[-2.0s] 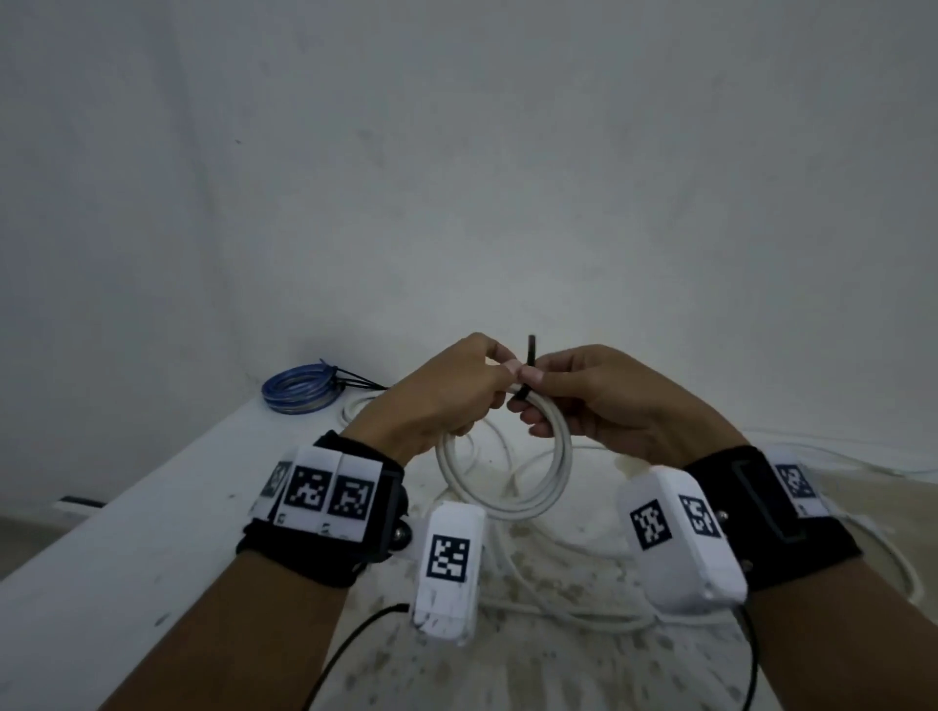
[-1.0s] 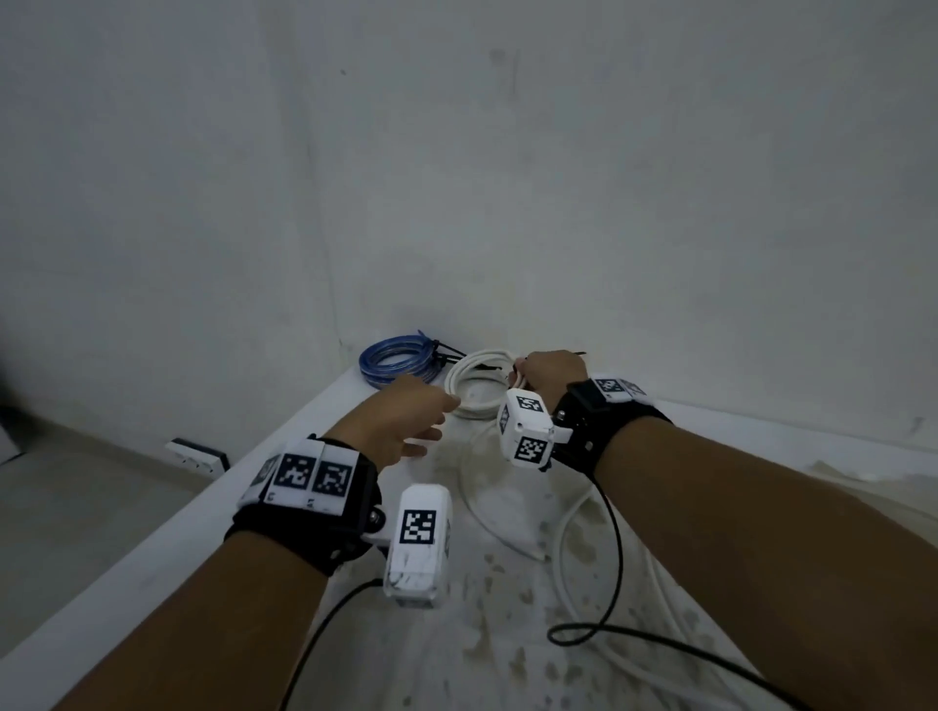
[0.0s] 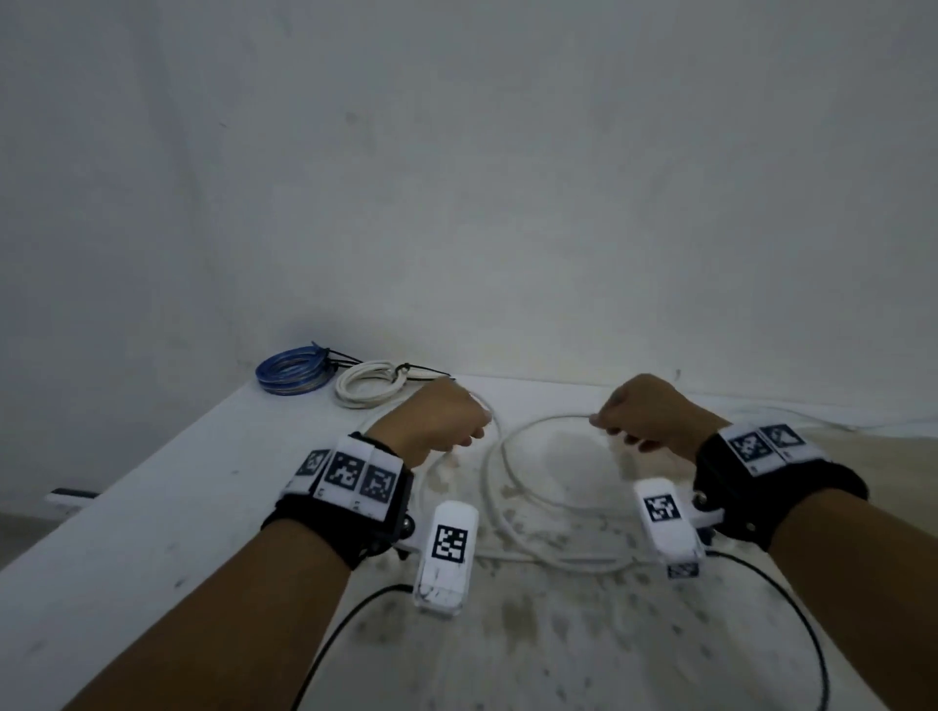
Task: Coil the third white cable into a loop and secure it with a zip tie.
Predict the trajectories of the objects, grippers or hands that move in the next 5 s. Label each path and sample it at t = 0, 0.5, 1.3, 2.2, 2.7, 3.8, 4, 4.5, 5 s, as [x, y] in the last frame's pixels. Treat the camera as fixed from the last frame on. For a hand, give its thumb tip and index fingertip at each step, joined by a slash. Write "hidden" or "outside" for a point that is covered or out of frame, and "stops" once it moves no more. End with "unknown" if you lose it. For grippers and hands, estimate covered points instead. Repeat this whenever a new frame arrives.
white cable: [550, 476] [683, 517] [731, 498] [786, 289] [752, 323] [784, 395] [761, 398] [659, 361] [636, 374]
left hand: [484, 416]/[484, 428] [662, 580]/[643, 547] [659, 434]/[654, 459] [559, 408]/[520, 357] [529, 495]/[502, 496] [712, 374]/[727, 407] [618, 356]/[642, 351] [634, 257]/[653, 271] [617, 300]/[629, 310]
right hand: [591, 416]/[610, 431] [703, 548]/[718, 540] [809, 506]/[824, 529] outside outside/[922, 276] [858, 337]/[823, 358] [875, 344]/[836, 360] [726, 245]/[688, 259] [671, 289]/[653, 306]

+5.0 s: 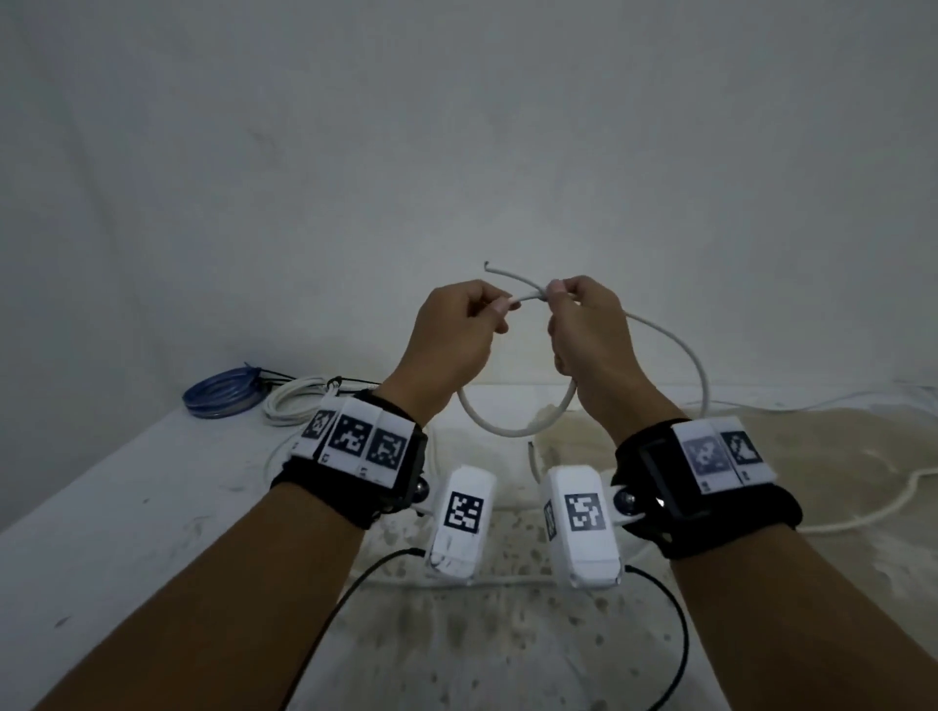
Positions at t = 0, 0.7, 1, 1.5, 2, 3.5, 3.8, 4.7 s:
white cable: [517, 367] [509, 391] [507, 382] [502, 372] [484, 368] [487, 371] [502, 376] [507, 375]
left hand: [502, 295]/[516, 304] [490, 319]/[501, 328] [484, 322]/[505, 323] [491, 288]/[503, 310] [482, 279]/[489, 302] [502, 294]/[504, 314] [497, 288]/[509, 319] [524, 293]/[523, 322]
right hand: [555, 280]/[540, 298] [539, 319]/[520, 335] [532, 311]/[527, 319] [533, 295]/[529, 307] [533, 299]/[527, 309] [510, 299]/[509, 330] [528, 299]/[526, 339] [525, 312]/[521, 352]

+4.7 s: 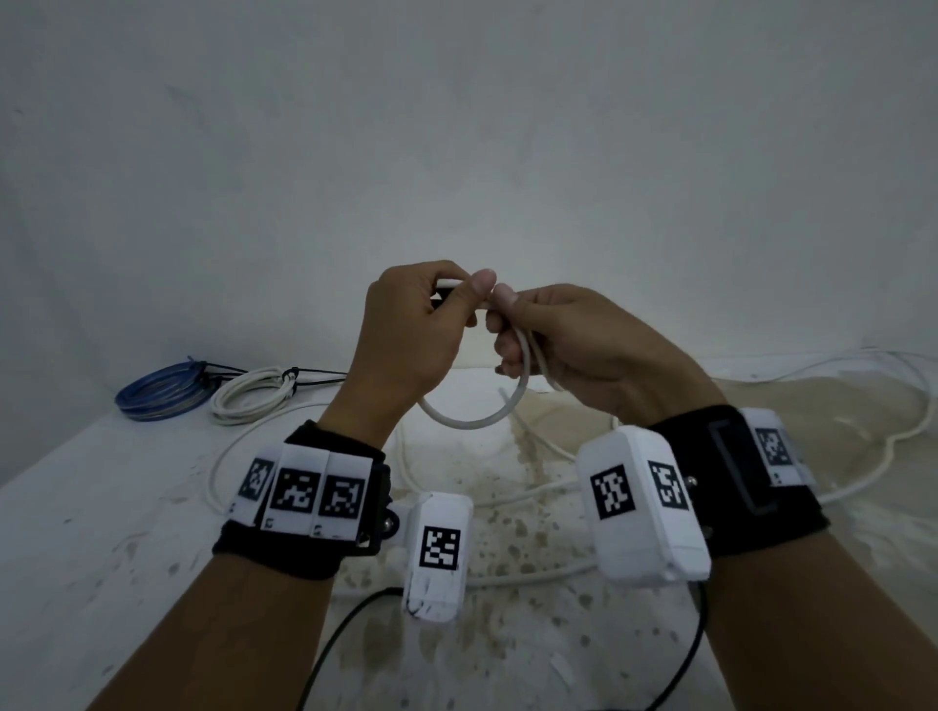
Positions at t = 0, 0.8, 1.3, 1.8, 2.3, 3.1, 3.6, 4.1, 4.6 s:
white cable: [475, 359] [597, 193] [642, 240] [511, 284] [468, 286] [440, 304] [441, 314] [423, 297] [429, 271]
left hand: [489, 265]/[490, 299] [545, 295]/[591, 312] [559, 249]/[583, 271] [454, 235]/[478, 252] [406, 224]/[436, 234] [407, 213]/[439, 233] [454, 211]/[457, 258] [429, 173]/[445, 221] [412, 136]/[431, 192]
right hand: [492, 287]/[489, 332] [685, 121]/[658, 158] [739, 172]/[715, 203] [573, 228]/[565, 263] [531, 239]/[520, 275] [493, 241]/[489, 283] [471, 244]/[480, 287] [494, 234]/[510, 244] [480, 228]/[484, 267]

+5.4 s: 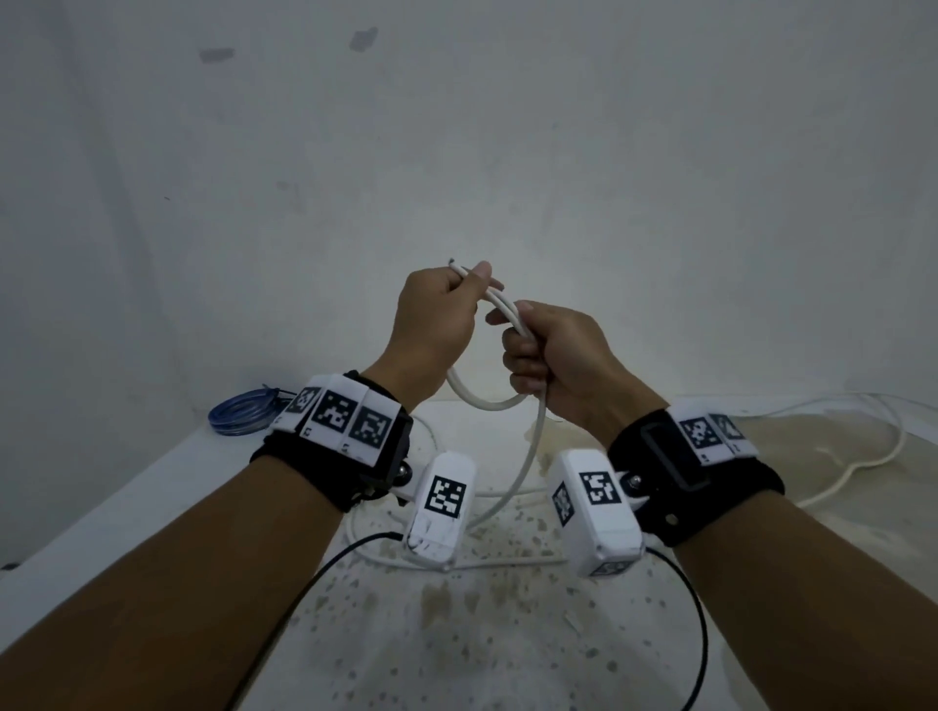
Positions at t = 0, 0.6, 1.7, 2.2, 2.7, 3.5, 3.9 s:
white cable: [495, 349] [515, 324] [491, 346] [472, 357] [473, 373] [484, 376] [484, 382]
left hand: [478, 262]/[498, 289] [506, 294]/[477, 299] [455, 295]/[480, 292] [471, 283]/[476, 300] [480, 273]/[481, 311] [481, 285]/[485, 313] [474, 297]/[485, 312]
right hand: [523, 313]/[491, 324] [562, 284]/[546, 311] [534, 317]/[519, 345] [514, 319]/[505, 352] [509, 330]/[500, 369] [508, 317]/[494, 349] [508, 325]/[503, 350]

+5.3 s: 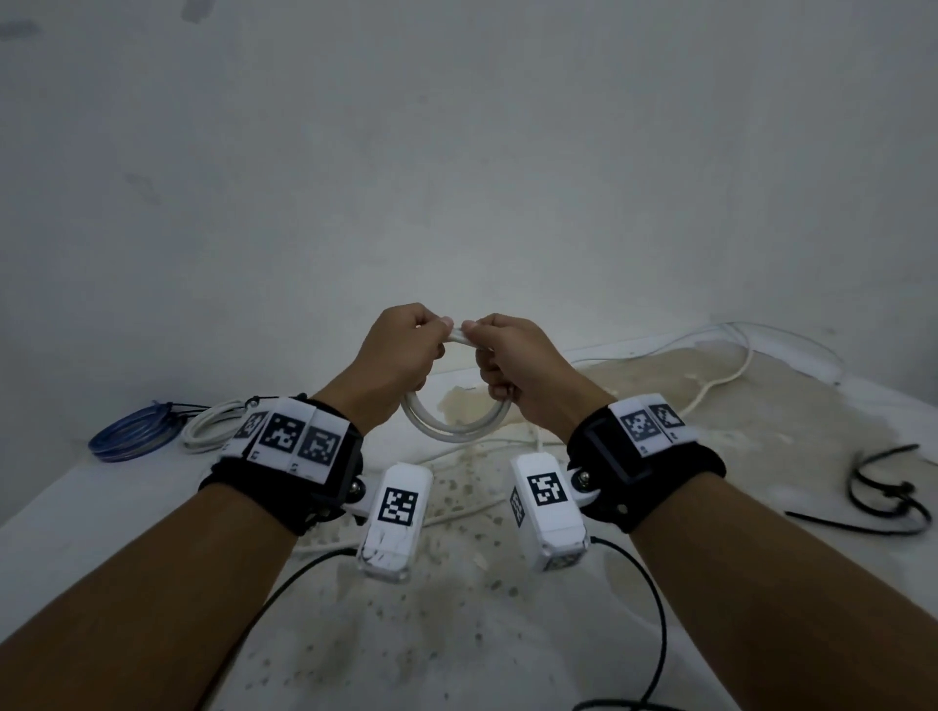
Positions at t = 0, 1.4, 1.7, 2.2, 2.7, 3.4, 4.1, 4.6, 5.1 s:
white cable: [457, 388] [612, 417] [602, 409] [431, 393] [360, 399] [364, 388] stops
black zip tie: [879, 484] [888, 449] [797, 357] [454, 369] [333, 329] [335, 323] [336, 351] stops
left hand: [446, 316]/[449, 338] [606, 337]/[606, 361] [597, 327]/[595, 353] [424, 321]/[423, 344] [343, 335]/[345, 352] [337, 338]/[342, 365] [334, 332]/[346, 356] [335, 332]/[350, 353] [341, 333]/[354, 354]
right hand: [467, 326]/[475, 341] [888, 463]/[884, 454] [850, 363]/[840, 368] [462, 346]/[461, 346] [362, 338]/[364, 333] [366, 341]/[359, 324] [367, 322]/[361, 320] [352, 329]/[353, 330] [358, 331]/[357, 333]

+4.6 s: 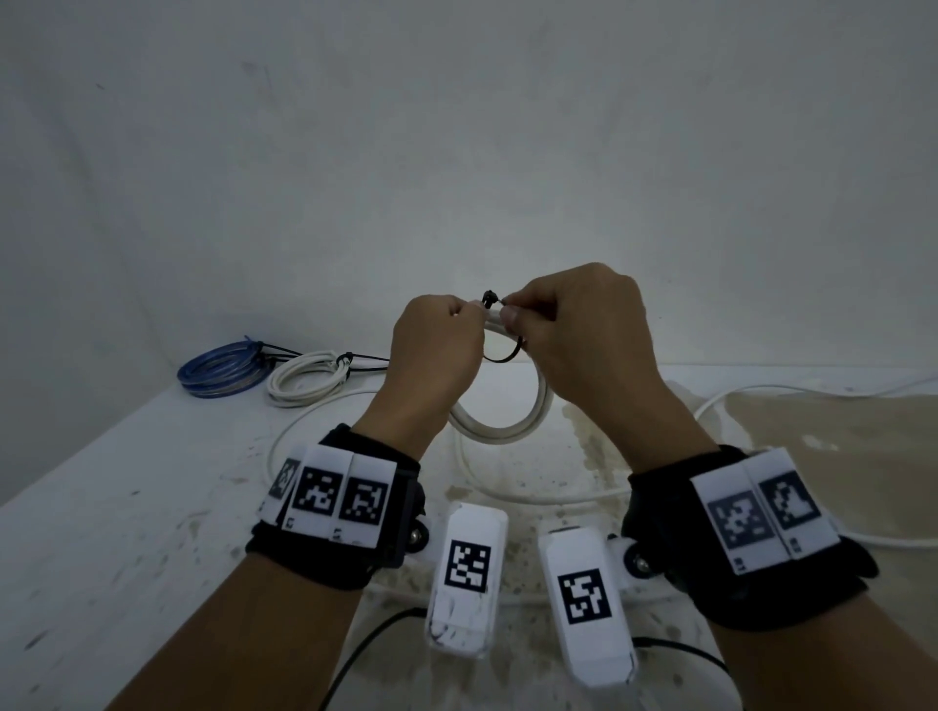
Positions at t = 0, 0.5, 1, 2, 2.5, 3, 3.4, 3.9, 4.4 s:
white cable: [500, 380] [499, 383] [503, 377] [544, 402] [552, 410] [559, 410] [555, 404] [565, 408] [569, 418]
black zip tie: [504, 337] [508, 341] [530, 335] [557, 293] [573, 298] [564, 289] [541, 275] [547, 277] [571, 297]
left hand: [474, 299]/[486, 331] [481, 301]/[493, 334] [512, 304]/[519, 323] [530, 315]/[542, 347] [540, 321]/[573, 337] [534, 327]/[569, 326] [525, 324]/[548, 327] [537, 322]/[565, 326] [550, 330]/[585, 339]
right hand: [502, 300]/[500, 299] [510, 303]/[505, 306] [516, 307]/[532, 298] [554, 274]/[553, 302] [572, 273]/[584, 300] [560, 264]/[556, 287] [531, 273]/[530, 300] [539, 276]/[532, 298] [558, 283]/[559, 319]

